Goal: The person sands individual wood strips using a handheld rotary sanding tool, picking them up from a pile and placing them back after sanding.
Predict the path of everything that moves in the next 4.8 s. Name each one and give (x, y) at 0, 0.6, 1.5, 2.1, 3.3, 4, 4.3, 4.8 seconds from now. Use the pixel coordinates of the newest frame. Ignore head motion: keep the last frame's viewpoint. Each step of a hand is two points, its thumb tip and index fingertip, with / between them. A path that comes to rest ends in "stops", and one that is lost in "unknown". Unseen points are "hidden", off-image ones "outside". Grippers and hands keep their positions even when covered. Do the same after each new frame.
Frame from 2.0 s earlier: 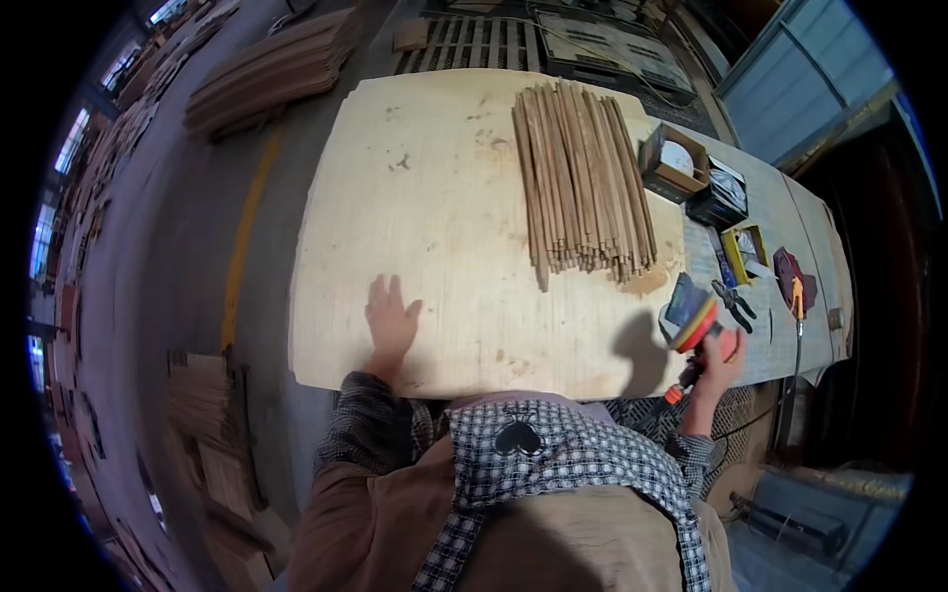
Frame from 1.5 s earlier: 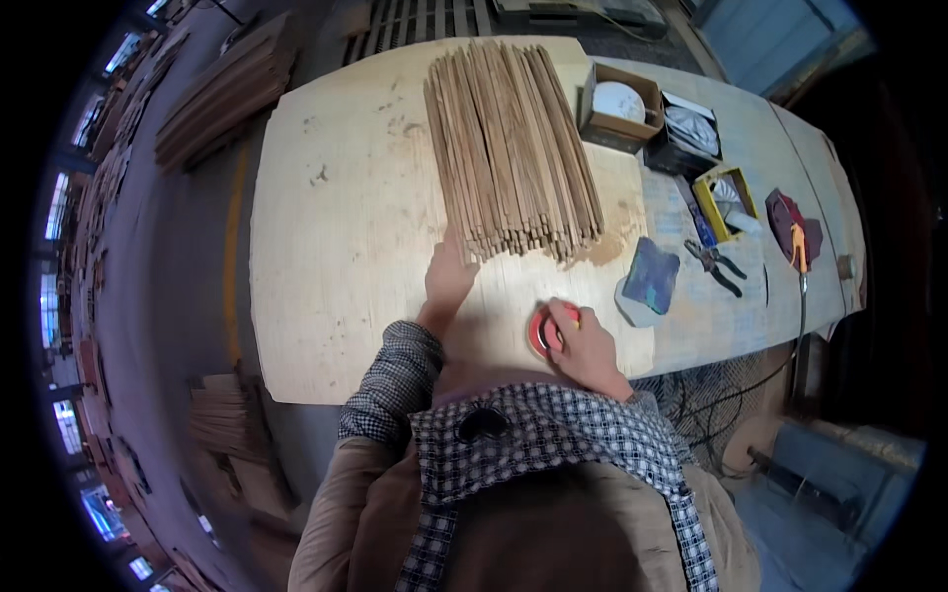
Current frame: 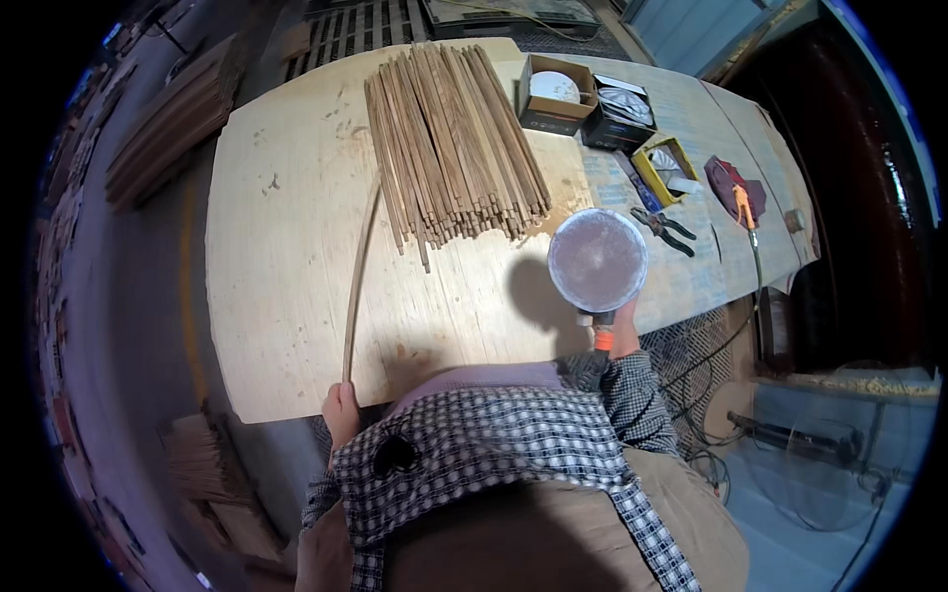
red handheld rotary sander: (597, 263) (539, 309) (403, 360) (427, 347) (403, 356) (344, 392) (394, 339) (338, 395)
thin wooden strip: (355, 281) (356, 339) (370, 382) (388, 369) (371, 376) (381, 358) (386, 350) hidden
left hand: (345, 384)/(349, 396) (321, 427)/(317, 436) (339, 423)/(337, 424) (347, 415)/(343, 413) (333, 416)/(330, 411) (330, 415)/(326, 418) (325, 413)/(319, 419) (330, 410)/(326, 416)
right hand: (617, 262)/(597, 249) (560, 317)/(548, 287) (404, 376)/(396, 349) (421, 354)/(416, 337) (398, 368)/(398, 351) (356, 408)/(334, 386) (400, 348)/(394, 319) (352, 406)/(328, 390)

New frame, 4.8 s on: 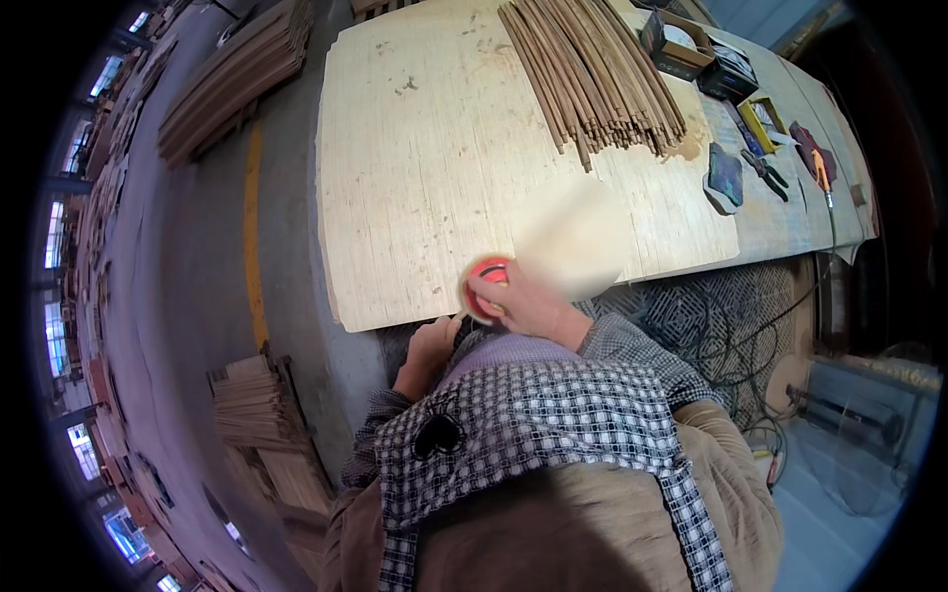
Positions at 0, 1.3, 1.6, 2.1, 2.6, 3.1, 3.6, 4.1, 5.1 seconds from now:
red handheld rotary sander: (490, 290) (503, 277) (579, 222) (486, 299) (565, 241) (517, 267) (592, 216) (601, 218) (576, 230)
right hand: (504, 303)/(479, 284) (497, 297)/(500, 279) (572, 216)/(585, 201) (493, 302)/(477, 284) (551, 236)/(550, 224) (512, 280)/(505, 258) (586, 231)/(588, 197) (590, 231)/(587, 201) (572, 239)/(569, 212)

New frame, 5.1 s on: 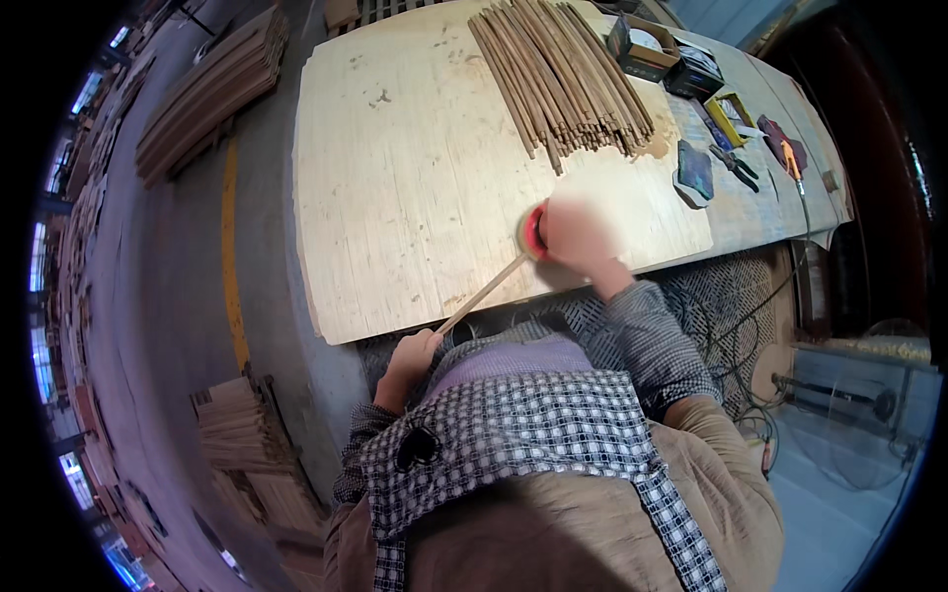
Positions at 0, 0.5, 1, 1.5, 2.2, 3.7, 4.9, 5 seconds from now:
red handheld rotary sander: (548, 232) (554, 224) (471, 300) (501, 271) (540, 234) (530, 242) (565, 215) (548, 225)
right hand: (545, 242)/(540, 215) (551, 245)/(545, 213) (479, 319)/(455, 296) (508, 285)/(493, 257) (546, 252)/(537, 226) (517, 260)/(512, 231) (560, 230)/(560, 213) (546, 233)/(546, 218)

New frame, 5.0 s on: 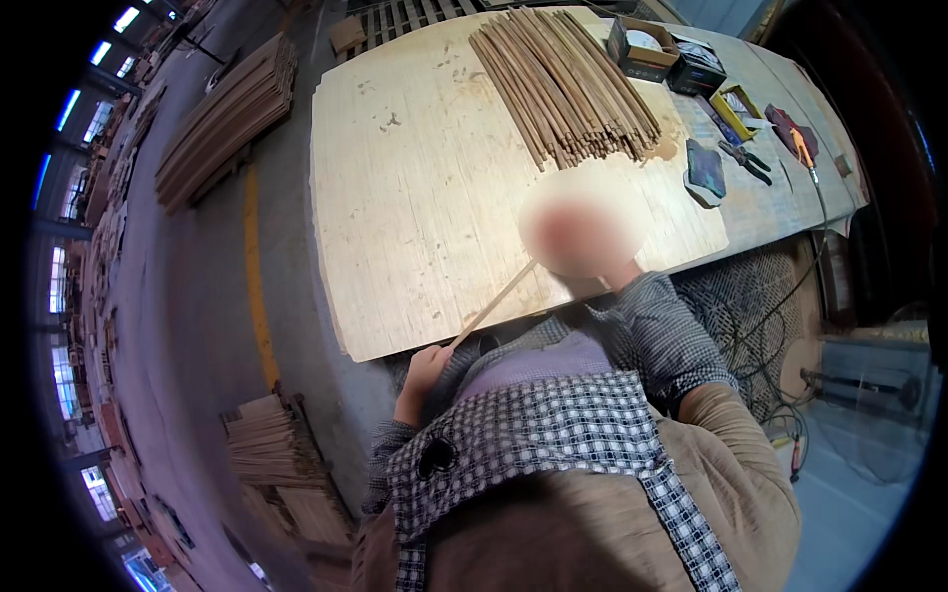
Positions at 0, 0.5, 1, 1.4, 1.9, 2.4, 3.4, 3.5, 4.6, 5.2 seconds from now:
red handheld rotary sander: (561, 237) (521, 279) (628, 221) (622, 237) (650, 262) (593, 246) (574, 253) (541, 282) (565, 261) (578, 248)
thin wooden strip: (515, 280) (519, 290) (493, 284) (395, 266) (569, 259) (540, 288) (539, 286) (540, 285) (532, 291) (533, 288)
left hand: (447, 349)/(445, 362) (445, 350)/(441, 362) (386, 346)/(387, 352) (303, 252)/(299, 262) (497, 312)/(487, 317) (480, 347)/(467, 353) (482, 339)/(472, 346) (483, 338)/(472, 345) (467, 348)/(456, 354) (471, 343)/(463, 352)
right hand: (560, 245)/(559, 229) (513, 290)/(504, 268) (629, 219)/(642, 189) (621, 237)/(624, 222) (649, 263)/(658, 242) (596, 257)/(595, 220) (576, 265)/(568, 239) (544, 292)/(530, 267) (556, 270)/(553, 260) (578, 255)/(567, 232)

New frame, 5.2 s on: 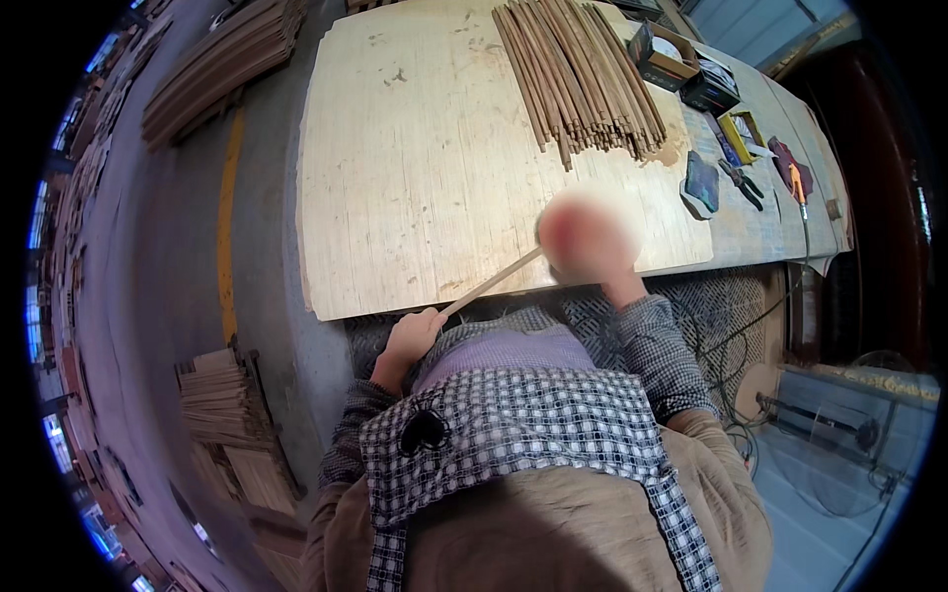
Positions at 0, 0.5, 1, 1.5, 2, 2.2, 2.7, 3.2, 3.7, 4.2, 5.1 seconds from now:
red handheld rotary sander: (569, 234) (521, 258) (550, 242) (586, 225) (492, 279) (563, 238) (558, 242) (492, 279) (586, 221) (546, 244) (500, 274)
right hand: (567, 241)/(561, 216) (526, 273)/(513, 241) (551, 252)/(542, 224) (576, 234)/(580, 224) (494, 299)/(487, 280) (557, 249)/(559, 228) (554, 251)/(557, 229) (496, 297)/(480, 274) (584, 235)/(573, 205) (549, 262)/(545, 233) (511, 289)/(494, 256)

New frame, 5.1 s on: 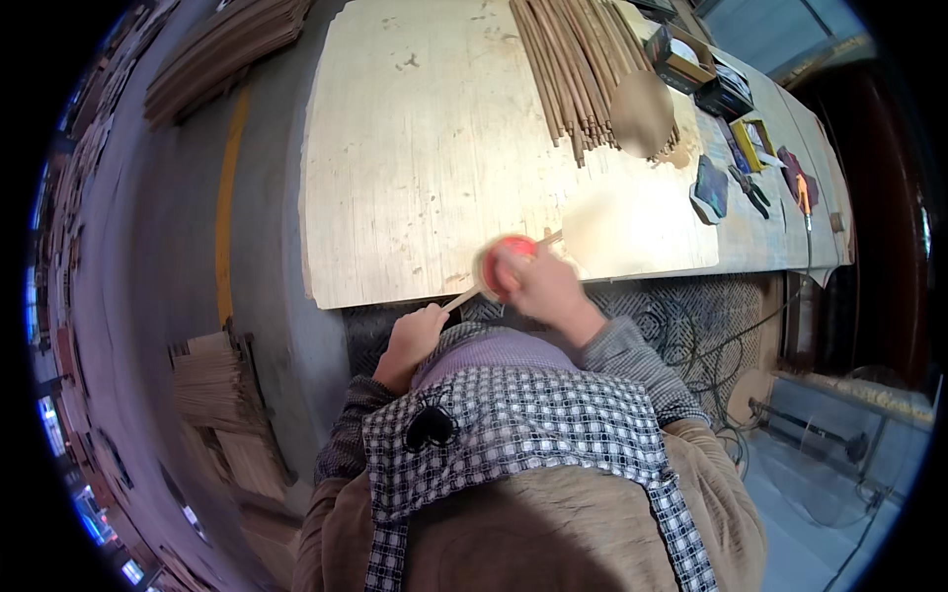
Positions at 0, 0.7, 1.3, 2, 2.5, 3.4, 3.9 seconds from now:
red handheld rotary sander: (508, 268) (512, 259) (615, 220) (590, 237) (597, 237) (602, 231) (601, 224)
thin wooden strip: (515, 262) (528, 254) (525, 258) (363, 119) (370, 123) stops
thin wooden strip: hidden hidden hidden hidden hidden (494, 107) (482, 249)
left hand: (445, 316)/(434, 320) (451, 310)/(439, 314) (436, 323)/(424, 332) (352, 194)/(347, 200) (492, 132)/(475, 118) (465, 198)/(459, 189) (413, 348)/(405, 346)
right hand: (519, 284)/(503, 250) (507, 274)/(493, 250) (609, 234)/(617, 213) (587, 248)/(602, 206) (599, 257)/(613, 218) (598, 239)/(606, 216) (597, 231)/(599, 225)

